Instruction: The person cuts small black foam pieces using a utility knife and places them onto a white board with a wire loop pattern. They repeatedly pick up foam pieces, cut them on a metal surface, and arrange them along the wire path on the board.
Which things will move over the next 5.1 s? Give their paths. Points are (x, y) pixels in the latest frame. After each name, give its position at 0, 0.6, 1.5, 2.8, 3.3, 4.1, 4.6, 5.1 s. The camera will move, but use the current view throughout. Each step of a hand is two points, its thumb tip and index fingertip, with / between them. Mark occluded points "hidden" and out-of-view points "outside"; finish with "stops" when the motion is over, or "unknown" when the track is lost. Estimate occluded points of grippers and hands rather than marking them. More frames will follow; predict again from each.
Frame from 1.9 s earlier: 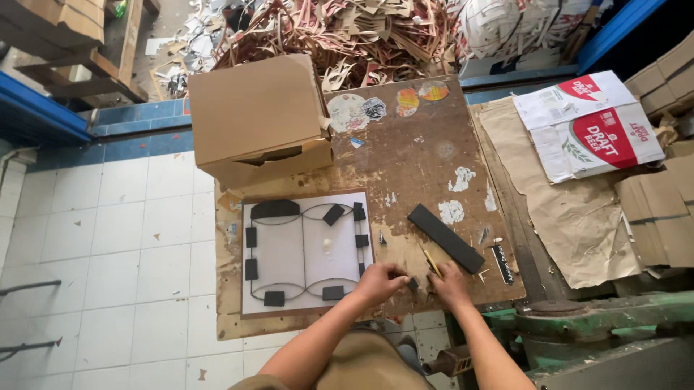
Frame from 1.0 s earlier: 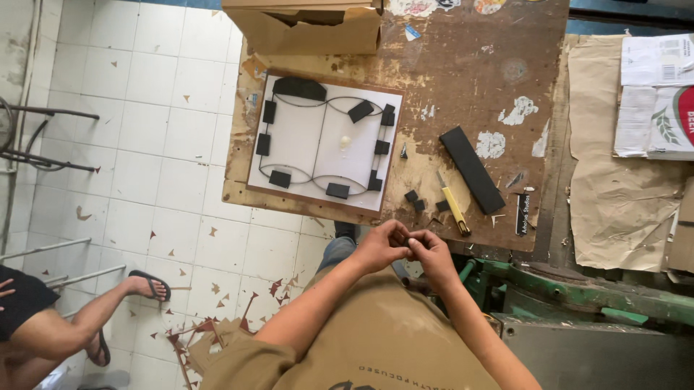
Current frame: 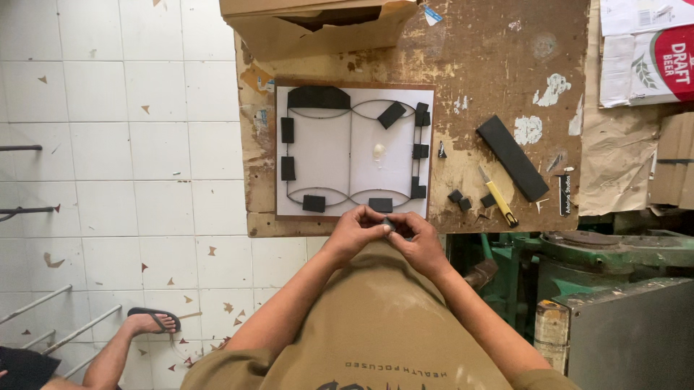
small black foam square: (388, 224) (369, 225) (340, 203) (358, 176) (368, 193) (365, 186) (351, 171) (332, 179)
small black foam square: (465, 204) (467, 203) (388, 158) (382, 175) (381, 180) (381, 184) (383, 187) (403, 161)
left hand: (390, 230)/(384, 218) (371, 231)/(366, 223) (342, 211)/(339, 193) (357, 184)/(355, 162) (360, 195)/(369, 179) (362, 191)/(362, 170) (347, 178)/(347, 158) (327, 183)/(330, 165)
right hand: (385, 233)/(389, 216) (461, 206)/(466, 198) (387, 163)/(390, 156) (380, 186)/(386, 172) (380, 191)/(382, 177) (379, 193)/(385, 179) (385, 195)/(391, 180) (404, 169)/(409, 162)

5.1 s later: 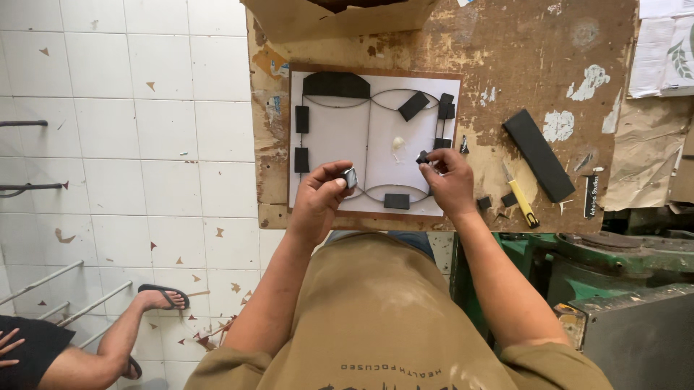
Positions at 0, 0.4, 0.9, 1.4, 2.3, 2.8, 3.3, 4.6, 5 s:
small black foam square: (350, 178) (317, 176) (324, 196) (366, 215) (329, 251) (444, 219) (441, 219) (468, 168) (467, 163)
small black foam square: (423, 158) (406, 157) (391, 161) stops
left hand: (344, 183)/(348, 163) (310, 182)/(315, 164) (319, 204)/(320, 183) (359, 225)/(358, 201) (312, 254)/(334, 236) (311, 211)/(312, 194) (389, 214)/(388, 205) (389, 192)/(390, 186) (377, 204)/(377, 196)
right hand: (424, 166)/(430, 159) (408, 164)/(413, 158) (392, 166)/(397, 165) (391, 200)/(383, 199) (345, 248)/(330, 237) (444, 221)/(450, 217) (446, 226)/(446, 223) (474, 169)/(476, 167) (467, 168)/(474, 167)

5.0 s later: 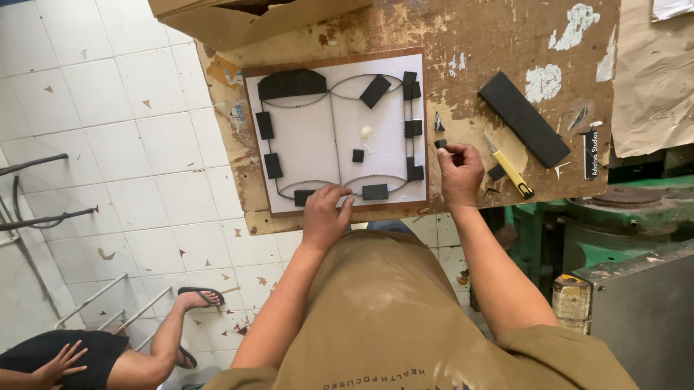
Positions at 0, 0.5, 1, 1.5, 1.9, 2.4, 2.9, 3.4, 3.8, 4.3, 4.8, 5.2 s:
small black foam square: (440, 144) (439, 142) (442, 119) (452, 89) (420, 194) stops
left hand: (351, 201)/(350, 193) (346, 210)/(345, 204) (346, 211)/(346, 204) (343, 214)/(343, 208) (366, 207)/(365, 201) (374, 201)/(375, 194) (347, 202)/(347, 196) (332, 207)/(334, 201) (331, 211)/(331, 204) stops
right hand: (442, 149)/(449, 147) (439, 149)/(447, 147) (442, 126)/(449, 125) (456, 91)/(459, 90) (422, 198)/(428, 193) (412, 200)/(420, 197) stops

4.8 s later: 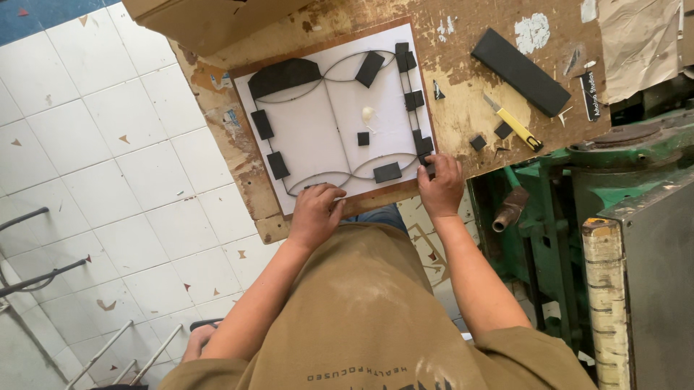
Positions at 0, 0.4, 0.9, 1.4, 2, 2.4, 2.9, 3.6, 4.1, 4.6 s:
small black foam square: (425, 158) (426, 161) (420, 162) (421, 162) (420, 160) (421, 160) (421, 160) (410, 157) stops
left hand: (344, 201)/(344, 196) (348, 200)/(348, 193) (376, 176)/(377, 169) (378, 171)/(380, 165) (400, 158)/(402, 153) (407, 158)/(404, 151) (400, 157)/(402, 153) (397, 155)/(402, 153) stops
right hand: (420, 170)/(427, 162) (422, 169)/(429, 164) (415, 168)/(422, 162) (415, 167)/(422, 161) (418, 166)/(422, 159) (417, 166)/(420, 160) (420, 170)/(423, 161) (410, 169)/(410, 161) stops

